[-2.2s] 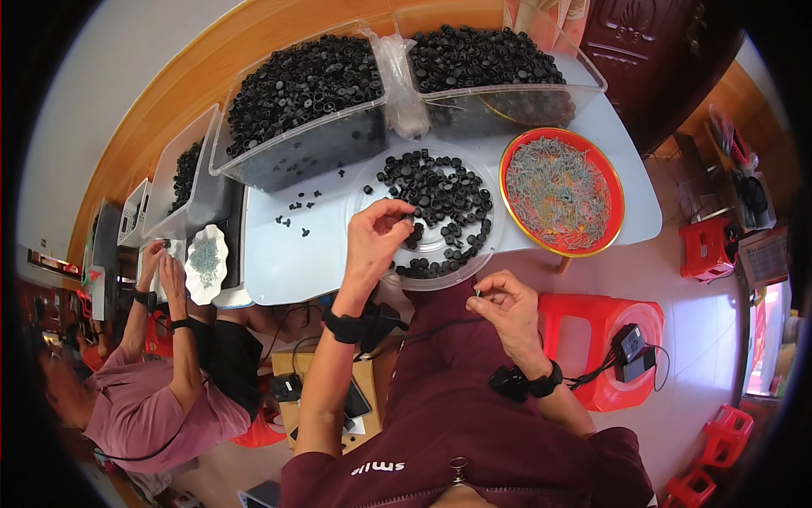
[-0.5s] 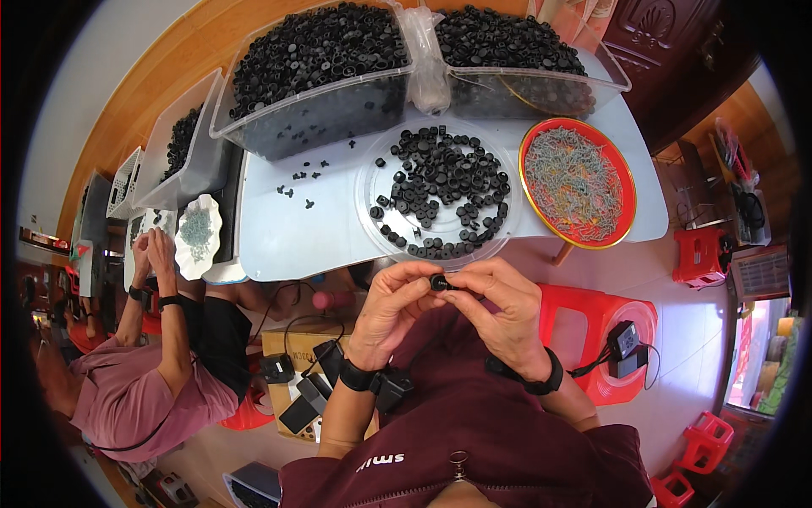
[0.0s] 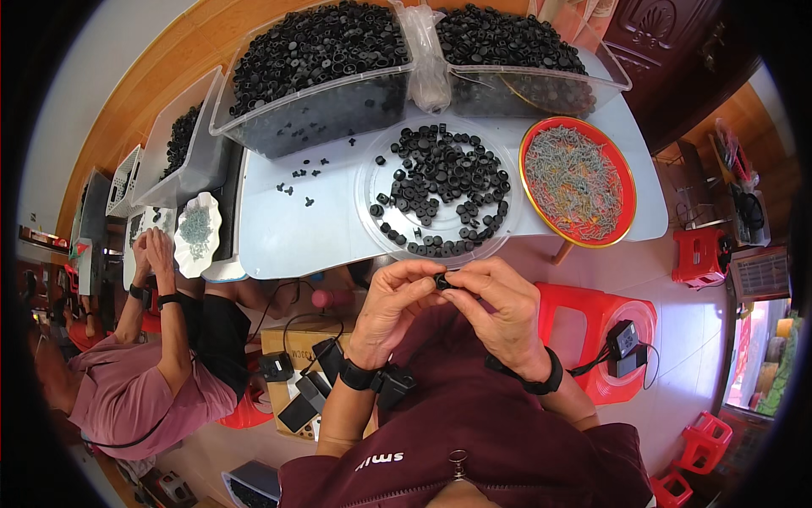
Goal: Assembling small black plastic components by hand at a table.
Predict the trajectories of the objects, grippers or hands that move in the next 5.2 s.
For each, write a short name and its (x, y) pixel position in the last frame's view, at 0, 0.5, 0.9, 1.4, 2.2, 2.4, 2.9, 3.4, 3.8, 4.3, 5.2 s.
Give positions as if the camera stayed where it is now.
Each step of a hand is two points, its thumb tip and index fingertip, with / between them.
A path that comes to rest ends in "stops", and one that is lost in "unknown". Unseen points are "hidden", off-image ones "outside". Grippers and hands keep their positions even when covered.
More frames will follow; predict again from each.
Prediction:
black plastic cap: (440, 281) (445, 284) (448, 289) (451, 292) (455, 296) (451, 291) (456, 277) (460, 267) hidden hidden hidden
left hand: (425, 281)/(436, 267) (434, 291)/(440, 272) (434, 295)/(443, 275) (442, 299)/(449, 279) (448, 302)/(457, 283) (442, 294)/(448, 281) (447, 286)/(458, 269) (449, 277)/(457, 259) (444, 280)/(437, 238) (413, 276)/(419, 260) (332, 329)/(356, 299)
right hand: (452, 291)/(455, 275) (456, 294)/(462, 281) (462, 299)/(468, 289) (463, 302)/(471, 296) (463, 304)/(469, 293) (459, 301)/(464, 290) (455, 291)/(470, 283) (460, 275)/(471, 273) (519, 106)/(523, 75) (470, 222)/(467, 214) (446, 231)/(446, 224)

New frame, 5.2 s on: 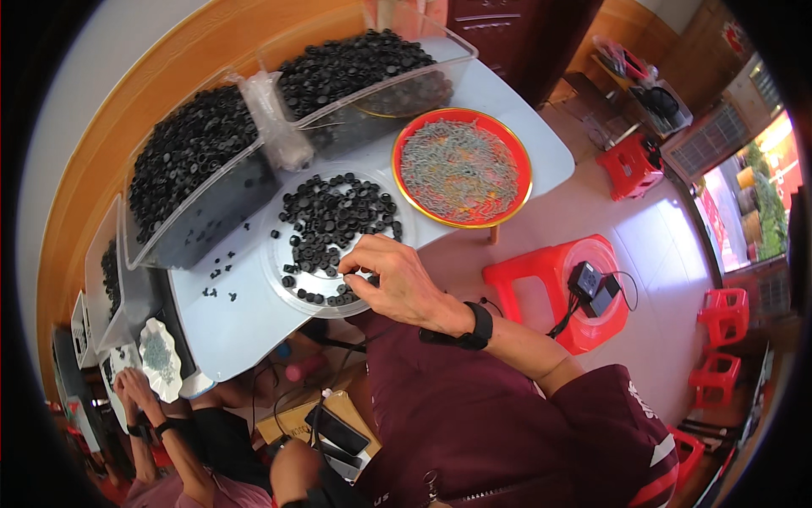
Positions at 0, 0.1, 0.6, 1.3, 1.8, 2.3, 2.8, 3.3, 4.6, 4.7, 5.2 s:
thin metal pin: hidden hidden hidden hidden hidden hidden hidden (467, 187) (389, 321) stops
left hand: (274, 407)/(280, 376) (281, 401)/(286, 371) (297, 388)/(294, 357) (331, 397)/(315, 366) (354, 343)/(342, 304) (390, 320)/(393, 300) (379, 322)/(382, 306) (369, 323)/(371, 307) (375, 332)/(378, 315) stops
right hand: (350, 275)/(348, 269) (358, 280)/(355, 271) (377, 289)/(372, 280) (383, 293)/(378, 284) (408, 292)/(402, 281) (405, 316)/(399, 309) (468, 198)/(468, 187) (472, 178)/(467, 178) (391, 314)/(390, 310) stops

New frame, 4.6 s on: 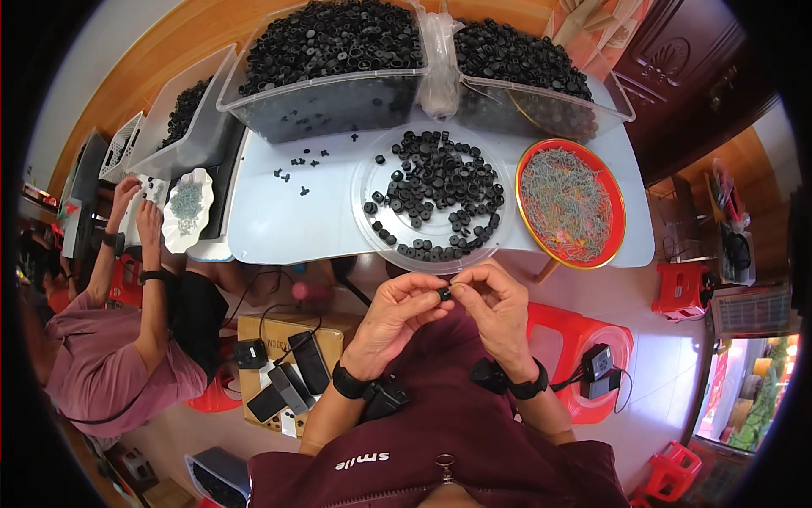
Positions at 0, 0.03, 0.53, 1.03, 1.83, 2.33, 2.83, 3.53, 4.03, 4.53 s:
small black plastic wheel: (444, 293) (444, 292) (444, 289) (454, 283) (463, 294) (480, 277) (433, 289) hidden hidden hidden
thin metal pin: (450, 291) (450, 290) (453, 287) (456, 284) (463, 292) (478, 273) (426, 288) hidden hidden hidden
black plastic cap: hidden hidden hidden hidden hidden (382, 190) (415, 286) (420, 289) stops
left hand: (430, 293)/(440, 280) (429, 293)/(439, 280) (434, 290)/(439, 278) (441, 279)/(443, 274) (380, 193)/(372, 179) (379, 198)/(378, 187) (403, 289)/(413, 272) (406, 290)/(416, 276) stops
right hand: (457, 286)/(457, 282) (455, 285)/(455, 281) (453, 286)/(455, 283) (453, 291)/(460, 278) (459, 298)/(467, 291) (477, 285)/(484, 272) (438, 296)/(436, 278) (434, 298)/(432, 282) stops

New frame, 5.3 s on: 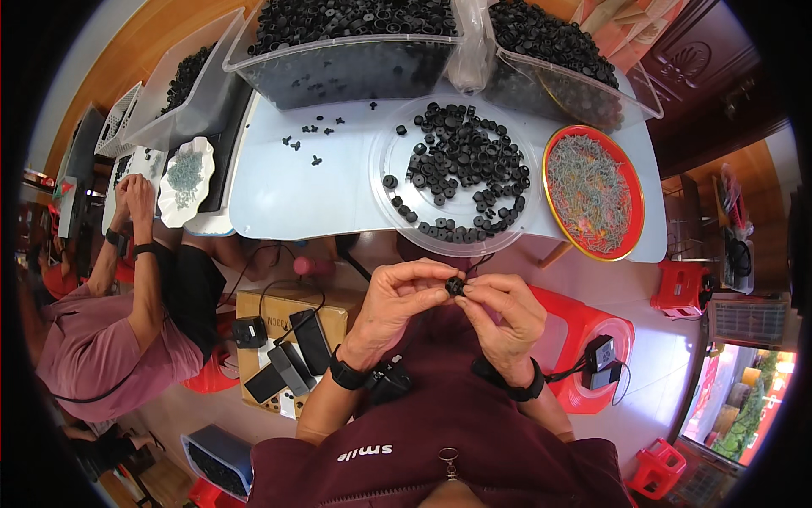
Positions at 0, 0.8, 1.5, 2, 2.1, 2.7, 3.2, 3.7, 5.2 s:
left hand: (443, 292)/(453, 272) (449, 300)/(459, 279) (445, 302)/(455, 285) (438, 295)/(450, 278) (442, 293)/(453, 277) (442, 294)/(457, 280) outside outside/(470, 507) outside
right hand: (463, 295)/(470, 287) (466, 305)/(477, 295) (462, 307)/(468, 296) (455, 302)/(461, 290) (461, 299)/(468, 291) (457, 298)/(469, 289) (561, 160)/(573, 130) (516, 211)/(515, 199) (479, 248)/(476, 240)

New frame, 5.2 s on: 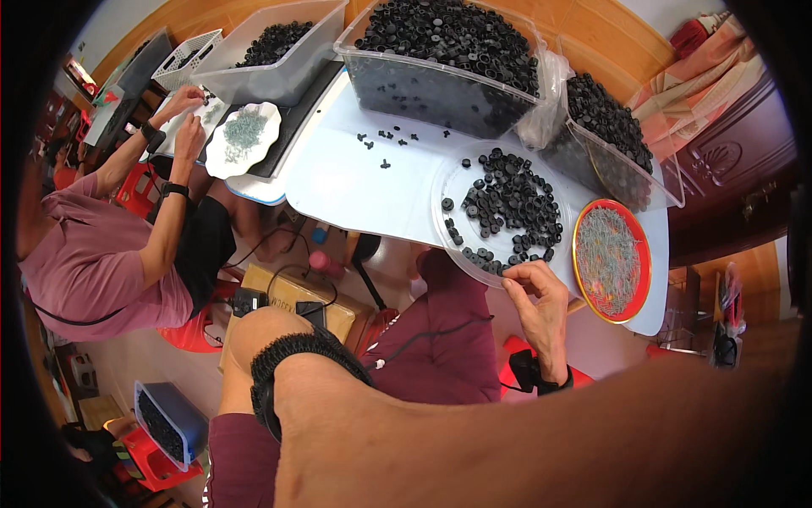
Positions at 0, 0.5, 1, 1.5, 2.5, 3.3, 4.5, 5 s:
small black plastic wheel: hidden hidden hidden hidden (481, 229) (456, 291) hidden (444, 286)
left hand: (439, 467)/(502, 473) (444, 482)/(502, 489) (411, 484)/(468, 497) (578, 466)/(593, 466) (415, 267)/(429, 271) (449, 286)/(457, 280) unknown
right hand: (509, 281)/(508, 274) (509, 284)/(509, 277) (507, 285)/(507, 278) (508, 284)/(507, 277) (479, 234)/(485, 224) (576, 289)/(580, 280) (607, 260)/(607, 260) (600, 267)/(605, 264)

